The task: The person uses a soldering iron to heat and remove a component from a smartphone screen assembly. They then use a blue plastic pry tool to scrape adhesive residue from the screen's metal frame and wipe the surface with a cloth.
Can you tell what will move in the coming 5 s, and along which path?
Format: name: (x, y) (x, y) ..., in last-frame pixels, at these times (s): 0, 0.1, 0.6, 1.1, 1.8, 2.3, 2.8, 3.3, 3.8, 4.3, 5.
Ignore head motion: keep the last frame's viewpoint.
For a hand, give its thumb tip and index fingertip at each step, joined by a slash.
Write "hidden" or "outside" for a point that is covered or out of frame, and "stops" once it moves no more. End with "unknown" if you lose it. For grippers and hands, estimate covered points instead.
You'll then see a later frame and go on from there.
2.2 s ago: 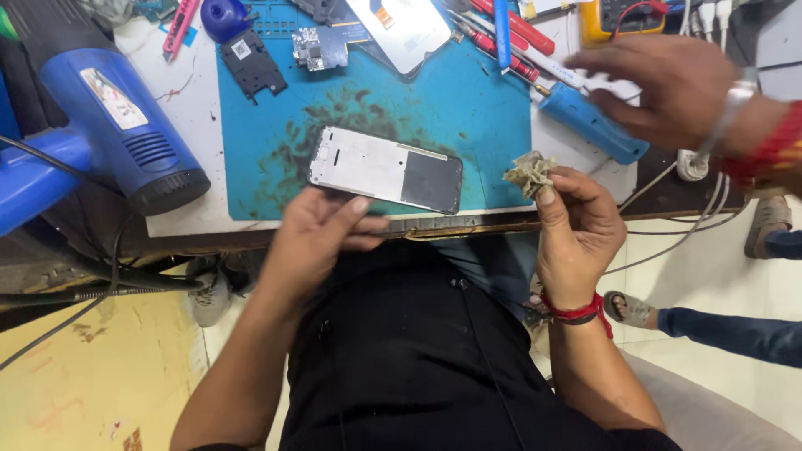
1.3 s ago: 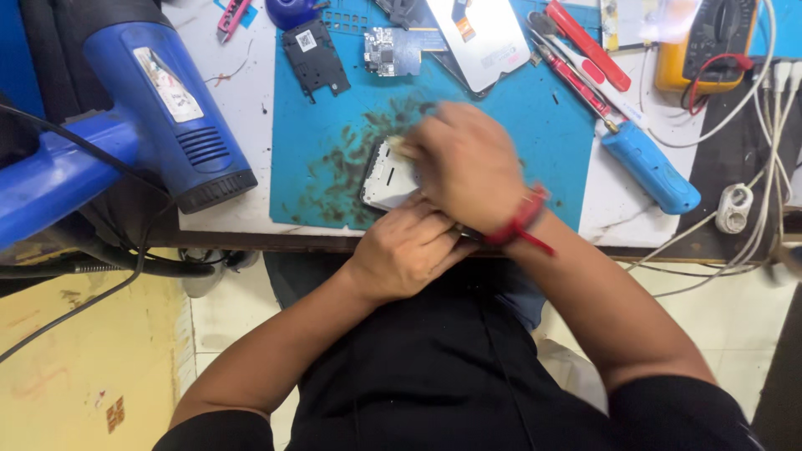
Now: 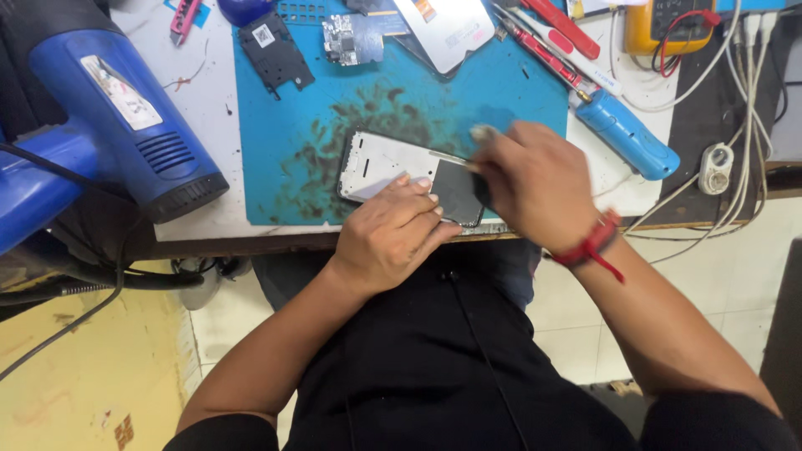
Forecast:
dirty crumpled cloth: (480, 148) (512, 153) (491, 160) (457, 160) (481, 169) (472, 162) (432, 148) (419, 64) stops
blue plastic pry tool: hidden hidden hidden hidden hidden hidden hidden hidden outside (529, 266) (537, 282)
left hand: (455, 231)/(439, 213) (456, 232)/(440, 213) (456, 230)/(440, 213) (457, 229)/(441, 212) (456, 231)/(440, 214) (456, 229)/(440, 211) (456, 229)/(440, 213) (455, 232)/(437, 218) (453, 237)/(438, 225) (490, 279)/(492, 232) (449, 224)/(466, 233)
right hand: (479, 167)/(483, 160) (507, 172)/(512, 167) (491, 173)/(488, 161) (467, 164)/(466, 161) (485, 170)/(489, 168) (471, 163)/(477, 159) (445, 150)/(443, 145) (682, 207)/(635, 192) outside (541, 292)/(522, 270) (515, 271)/(515, 249)

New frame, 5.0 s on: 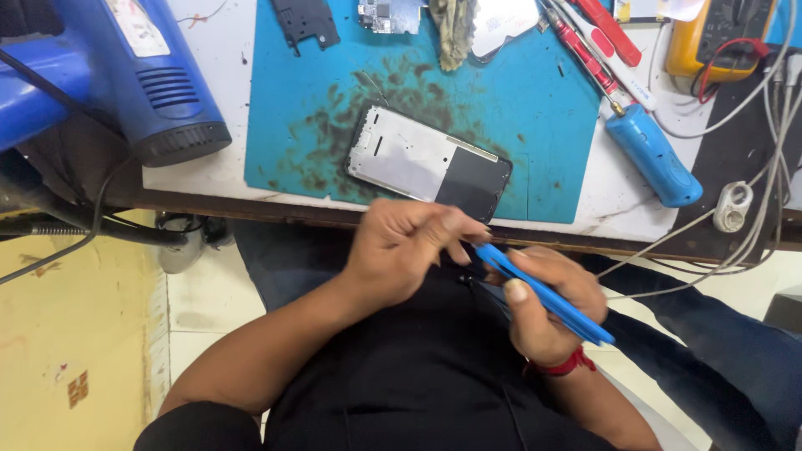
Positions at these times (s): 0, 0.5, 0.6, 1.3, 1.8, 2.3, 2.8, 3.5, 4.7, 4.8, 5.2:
smartphone screen frame, silver and black: (429, 163) (430, 157) (430, 158) (388, 154) (382, 151) stops
blue plastic pry tool: (543, 293) (599, 211) (598, 206) (502, 144) (497, 137) (511, 149) (533, 183) (509, 157) (495, 135) (473, 147) (439, 178)
left hand: (459, 217)/(475, 230) (484, 228)/(493, 181) (487, 228)/(493, 181) (454, 247)/(434, 200) (446, 245)/(430, 200) (444, 245)/(431, 198) (441, 247)/(431, 199) (441, 247)/(433, 200) (444, 249)/(434, 201) (442, 250)/(433, 200) (441, 237)/(415, 209)
right hand: (519, 278)/(523, 255) (577, 189)/(575, 171) (575, 184)/(573, 161) (456, 153)/(456, 136) (449, 148)/(446, 133) (462, 164)/(460, 153) (487, 199)/(481, 188) (466, 178)/(462, 160) (483, 166)/(462, 162) (482, 172)/(461, 158) (458, 191)/(449, 155)

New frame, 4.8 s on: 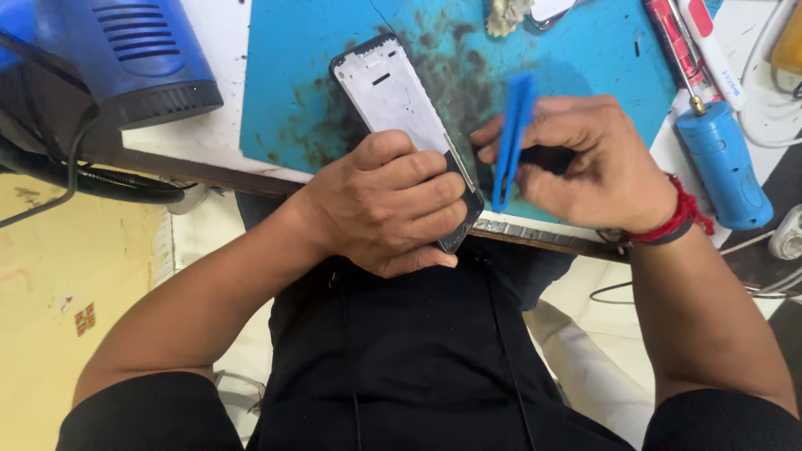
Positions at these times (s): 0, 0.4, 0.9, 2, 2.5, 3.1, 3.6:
smartphone screen frame, silver and black: (407, 135) (403, 131) (378, 101) (564, 112) (558, 103) (548, 113) (546, 113)
blue plastic pry tool: (513, 142) (465, 172) (572, 174) (693, 161) (583, 219) (551, 233) (550, 231)
left hand: (459, 262)/(455, 201) (459, 243)/(432, 207) (389, 161)/(352, 106) (490, 157)/(482, 147) (501, 139)/(484, 136) (502, 141)/(482, 139) (500, 145)/(474, 143)
right hand: (519, 173)/(496, 154) (486, 191)/(481, 146) (546, 164)/(557, 160) (690, 143)/(693, 97) (561, 197)/(560, 179) (536, 202)/(535, 190) (525, 215)/(523, 202)

